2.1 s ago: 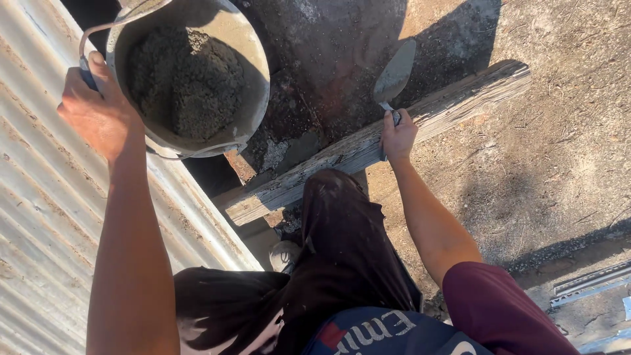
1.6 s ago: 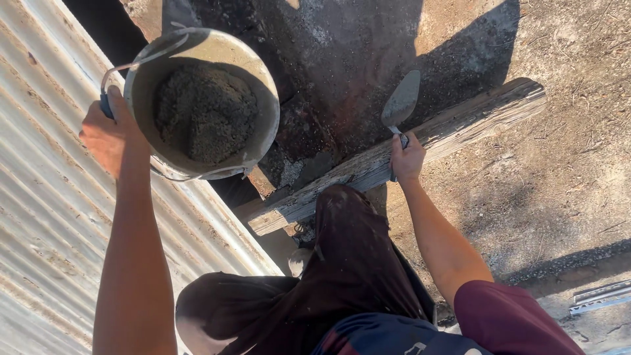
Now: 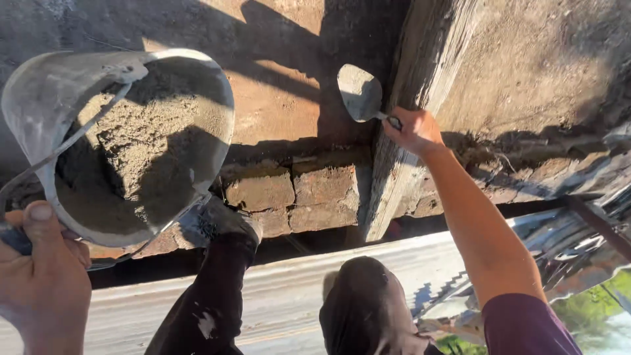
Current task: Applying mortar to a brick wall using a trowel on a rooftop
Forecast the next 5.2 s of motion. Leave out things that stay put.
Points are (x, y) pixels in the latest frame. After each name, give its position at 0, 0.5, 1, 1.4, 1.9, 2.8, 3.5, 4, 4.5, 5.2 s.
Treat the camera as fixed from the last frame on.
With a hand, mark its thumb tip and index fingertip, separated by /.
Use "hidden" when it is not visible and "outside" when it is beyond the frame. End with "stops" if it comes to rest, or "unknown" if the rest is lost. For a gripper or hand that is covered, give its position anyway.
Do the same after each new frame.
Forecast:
grey bucket of mortar: (123, 143) (250, 134) (296, 183) (290, 240) (294, 239) (288, 162) (283, 152) (269, 127) (267, 144) (268, 137)
metal masonry trowel: (363, 97) (326, 92) (350, 173) (367, 233) (287, 278) (292, 290) (306, 284) (311, 212) (257, 96) (255, 110)
left hand: (46, 217)/(49, 220) (192, 132)/(169, 177) (265, 184)/(235, 206) (282, 228)/(249, 244) (291, 220)/(263, 229) (278, 128)/(241, 137) (273, 113)/(238, 124) (269, 71)/(229, 73) (269, 92)/(228, 98) (283, 76)/(239, 83)
right hand: (384, 131)/(386, 132) (350, 110)/(357, 106) unknown

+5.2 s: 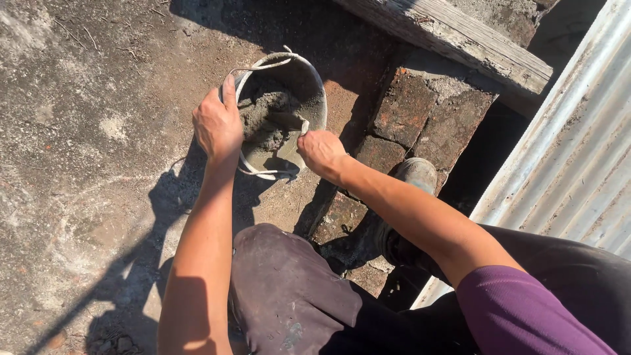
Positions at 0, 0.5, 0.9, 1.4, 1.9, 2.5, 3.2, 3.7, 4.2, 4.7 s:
grey bucket of mortar: (276, 113) (279, 118) (301, 118) (382, 182) (385, 194) (374, 184) (376, 194) (378, 188) (379, 193) (380, 194)
metal masonry trowel: (288, 122) (335, 82) (494, 126) (452, 163) (404, 178) (388, 207) (466, 68) (430, 171) (386, 209) (394, 201)
left hand: (225, 77)/(228, 109) (233, 82)/(235, 108) (259, 93)/(257, 118) (331, 179)/(338, 208) (342, 210)/(349, 233) (331, 206)/(333, 225) (331, 216)/(326, 231) (343, 213)/(341, 230) (346, 221)/(344, 236) (341, 222)/(334, 234)
right hand: (304, 135)/(314, 150) (366, 105)/(380, 105) (504, 170)/(509, 180) (486, 196)/(497, 199) (436, 189)/(450, 191) (431, 212)/(435, 210) (473, 110)/(481, 106) (462, 197)/(471, 190) (433, 215)/(434, 209) (434, 211)/(426, 210)

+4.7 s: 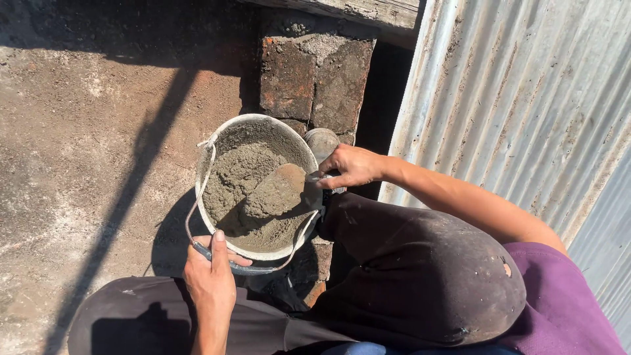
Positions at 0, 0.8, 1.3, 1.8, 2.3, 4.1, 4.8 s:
grey bucket of mortar: (257, 189) (204, 176) (162, 160) (249, 137) (328, 113) (7, 198) (2, 209)
metal masonry trowel: (281, 189) (338, 40) (333, 48) (432, 68) (389, 98) (359, 126) (319, 108)
left hand: (218, 234)/(221, 246) (147, 205)/(179, 230) (92, 201)/(112, 217) (212, 146)/(224, 182) (315, 105)/(311, 138) (41, 263)/(55, 263) outside
right hand: (320, 188)/(318, 187) (351, 73)/(367, 70) (344, 90)/(357, 94) (359, 121)/(369, 141) (356, 124)/(363, 144) (365, 170)/(375, 179) (337, 127)/(349, 145)

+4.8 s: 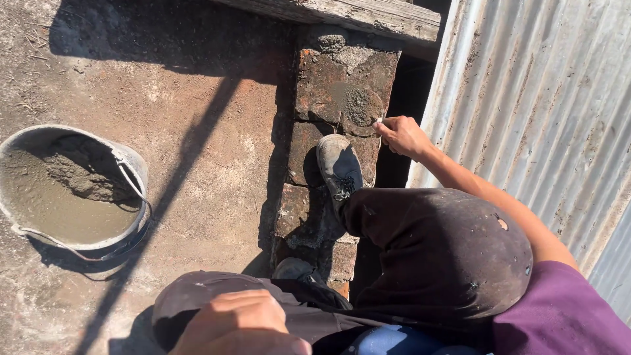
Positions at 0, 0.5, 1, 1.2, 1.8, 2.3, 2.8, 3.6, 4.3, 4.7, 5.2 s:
metal masonry trowel: (357, 106) (347, 100) (338, 78) (335, 86) (339, 70) (348, 68) (353, 58) (388, 64) (373, 60) (340, 53) (358, 59)
right hand: (373, 123)/(384, 141) (363, 120)/(369, 134) (352, 88)/(353, 107) (349, 97)/(356, 116) (353, 84)/(360, 104) (366, 80)/(371, 98) (373, 71)/(382, 88) (405, 73)/(413, 89) (390, 67)/(398, 84) (358, 61)/(367, 83) (378, 66)/(384, 84)

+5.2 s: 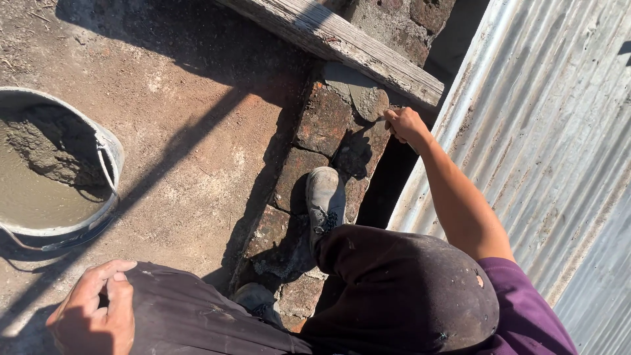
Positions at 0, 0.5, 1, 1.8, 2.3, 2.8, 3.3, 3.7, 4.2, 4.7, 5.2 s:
metal masonry trowel: (370, 103) (349, 96) (351, 102) (358, 96) (398, 120) (416, 124) (409, 132) (397, 116) (391, 108) (391, 136) (392, 142)
left hand: (111, 278)/(127, 262) (116, 271)/(132, 258) (119, 256)/(134, 245) (105, 253)/(121, 240) (97, 264)/(106, 247) (96, 263)/(103, 250) (103, 260)/(110, 247) (93, 254)/(104, 245) (100, 265)/(119, 249) (109, 260)/(122, 250) (106, 266)/(121, 253)
right hand: (386, 113)/(389, 131) (366, 103)/(369, 123) (368, 115)/(372, 134) (370, 103)/(378, 119) (409, 132)/(413, 150) (412, 147)/(402, 162) (406, 147)/(396, 163) (395, 134)/(388, 151) (398, 129)/(406, 145) (397, 155)/(407, 174) (389, 160)/(386, 175)

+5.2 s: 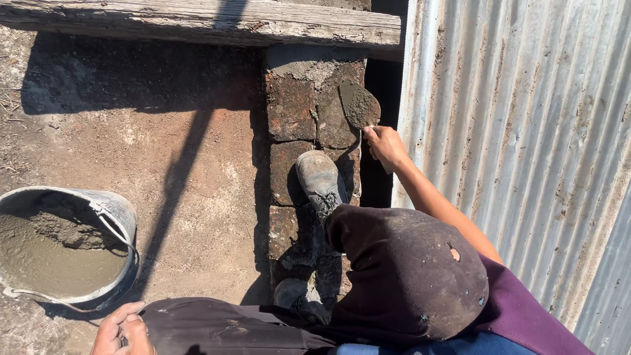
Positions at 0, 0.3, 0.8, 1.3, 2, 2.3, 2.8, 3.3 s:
metal masonry trowel: (360, 107) (365, 98) (348, 111) (372, 113) (338, 126) (331, 124) (336, 130) (336, 126)
right hand: (364, 127)/(367, 143) (356, 139)/(361, 142) (340, 145)/(351, 155) (361, 136)/(368, 151) (336, 158)/(347, 172) (328, 155)/(341, 166) (338, 148)/(340, 165) (346, 145)/(345, 164)

